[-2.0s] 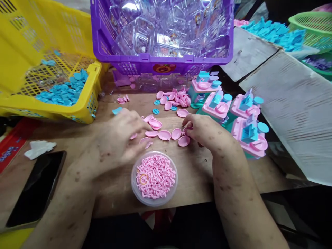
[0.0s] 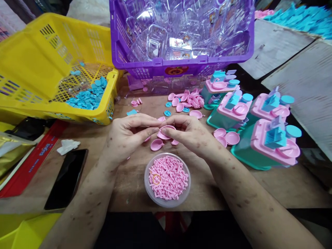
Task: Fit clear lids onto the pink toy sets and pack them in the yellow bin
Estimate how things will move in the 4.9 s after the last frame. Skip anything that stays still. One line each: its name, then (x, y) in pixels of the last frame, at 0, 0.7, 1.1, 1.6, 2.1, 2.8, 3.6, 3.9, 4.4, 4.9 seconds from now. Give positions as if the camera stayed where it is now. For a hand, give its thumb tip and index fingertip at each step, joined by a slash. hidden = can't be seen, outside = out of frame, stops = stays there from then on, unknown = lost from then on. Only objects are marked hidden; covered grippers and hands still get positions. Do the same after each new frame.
pink oval toy dish: (168, 131) (169, 132) (168, 132) (148, 132) hidden hidden hidden hidden hidden hidden
pink oval toy dish: (197, 144) (197, 144) (197, 144) (197, 144) (184, 129) (172, 136) (173, 135) (172, 134) (171, 131) (143, 149)
pink oval toy dish: (222, 142) (222, 142) (222, 142) (222, 142) (222, 142) (222, 142) (222, 142) (222, 142) (222, 142) (210, 136)
left hand: (163, 129)/(163, 124) (164, 130)/(162, 116) (164, 132)/(164, 127) (148, 132)/(149, 129) (171, 171)/(170, 176) (158, 145)/(168, 152) (162, 137)/(168, 135) (162, 136)/(167, 136) (163, 137)/(164, 137) (157, 151)/(158, 143)
right hand: (158, 134)/(160, 132) (162, 132)/(161, 133) (163, 133)/(162, 124) (192, 129)/(191, 123) (175, 127)/(184, 128) (165, 137)/(167, 141) (166, 135)/(168, 142) (169, 134)/(169, 143) (165, 130)/(164, 135) (210, 150)/(201, 141)

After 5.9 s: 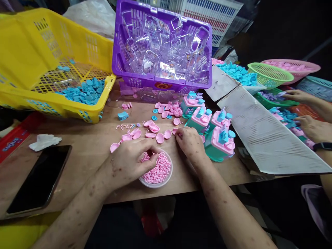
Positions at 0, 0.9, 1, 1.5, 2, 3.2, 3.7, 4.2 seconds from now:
pink oval toy dish: (175, 131) (154, 129) (156, 130) (159, 130) (156, 133) (155, 134) (153, 133) hidden
pink oval toy dish: (193, 135) (193, 135) (193, 135) (193, 135) (193, 135) (193, 135) (193, 135) (184, 139)
left hand: (155, 154)/(158, 156) (151, 128)/(147, 125) (152, 127)/(148, 125) (156, 131)/(152, 128) (154, 132)/(151, 130) (153, 133)/(152, 130) unknown
right hand: (177, 134)/(175, 136) (150, 138)/(152, 138) (151, 139)/(152, 138) (154, 140)/(155, 141) (155, 143)/(155, 142) (154, 143)/(154, 143) (151, 143)/(150, 133) (184, 141)/(178, 133)

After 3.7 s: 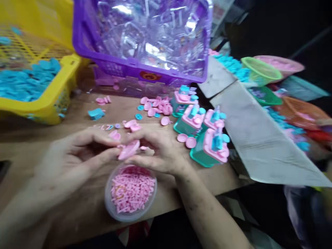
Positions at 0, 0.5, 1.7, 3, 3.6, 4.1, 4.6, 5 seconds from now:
pink oval toy dish: (182, 138) (176, 143) hidden (80, 162) hidden hidden hidden hidden
pink oval toy dish: (191, 142) (191, 142) (191, 142) (191, 142) (173, 149) (182, 152) (152, 219) outside
right hand: (128, 162)/(126, 146) (175, 146)/(170, 135) outside (173, 155)/(174, 144) (172, 149)/(169, 142) (183, 154)/(182, 149) outside outside

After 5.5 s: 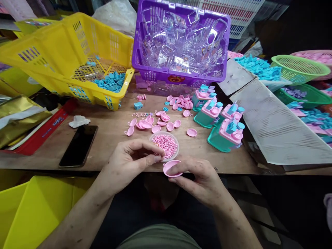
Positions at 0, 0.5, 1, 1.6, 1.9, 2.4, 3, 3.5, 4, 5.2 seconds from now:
pink oval toy dish: (173, 168) (176, 173) (174, 177) (142, 123) hidden hidden hidden hidden hidden hidden
pink oval toy dish: (192, 132) (192, 132) (192, 132) (192, 132) (189, 135) (200, 142) (202, 155) (189, 157) (195, 173) (193, 177)
left hand: (164, 157)/(164, 154) (169, 166)/(170, 163) (167, 171)/(168, 176) (139, 126)/(138, 123) (158, 137)/(159, 133) (165, 141)/(165, 142) (166, 140)/(167, 141) (169, 148)/(177, 147) (171, 160)/(184, 162) (178, 173)/(185, 174)
right hand: (167, 178)/(167, 177) (170, 183)/(170, 183) (169, 188)/(169, 187) (189, 131)/(190, 125) (184, 135)/(184, 136) (191, 145)/(194, 145) (193, 159)/(194, 160) (181, 163)/(182, 162) (187, 182)/(190, 183) (187, 187)/(188, 187)

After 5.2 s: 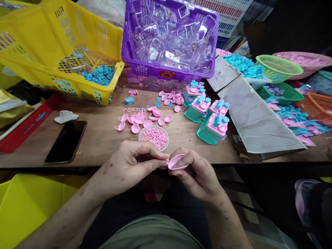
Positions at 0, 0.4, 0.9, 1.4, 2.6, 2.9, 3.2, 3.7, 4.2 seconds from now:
pink oval toy dish: (178, 163) (166, 156) (125, 114) hidden hidden hidden hidden hidden hidden
pink oval toy dish: (177, 109) (177, 109) (175, 108) (182, 114) (175, 150) (176, 155) (176, 157) (173, 162) (142, 116)
left hand: (166, 162)/(171, 162) (160, 154)/(161, 157) (127, 114)/(129, 110) (153, 133)/(153, 134) (160, 139)/(168, 138) (158, 153)/(167, 153) (159, 152)/(167, 151) (155, 161)/(168, 160) (139, 120)/(140, 120)
right hand: (173, 172)/(174, 173) (162, 169)/(162, 163) (173, 112)/(171, 106) (181, 115)/(177, 113) (173, 157)/(168, 157) (174, 164)/(170, 164) (173, 166)/(170, 166) (175, 171)/(169, 173) (175, 146)/(172, 124)

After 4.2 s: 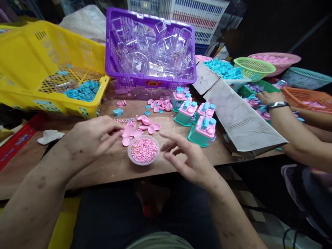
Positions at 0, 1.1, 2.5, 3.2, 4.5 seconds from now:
pink oval toy dish: hidden (160, 116) (176, 199) (175, 202) hidden
left hand: (124, 134)/(127, 133) (144, 146)/(142, 148) (155, 184)/(163, 188) (156, 191)/(160, 200) (144, 152)/(143, 149)
right hand: (164, 156)/(159, 134) (162, 116)/(160, 117) (168, 230)/(171, 205) (166, 233)/(171, 213) unknown

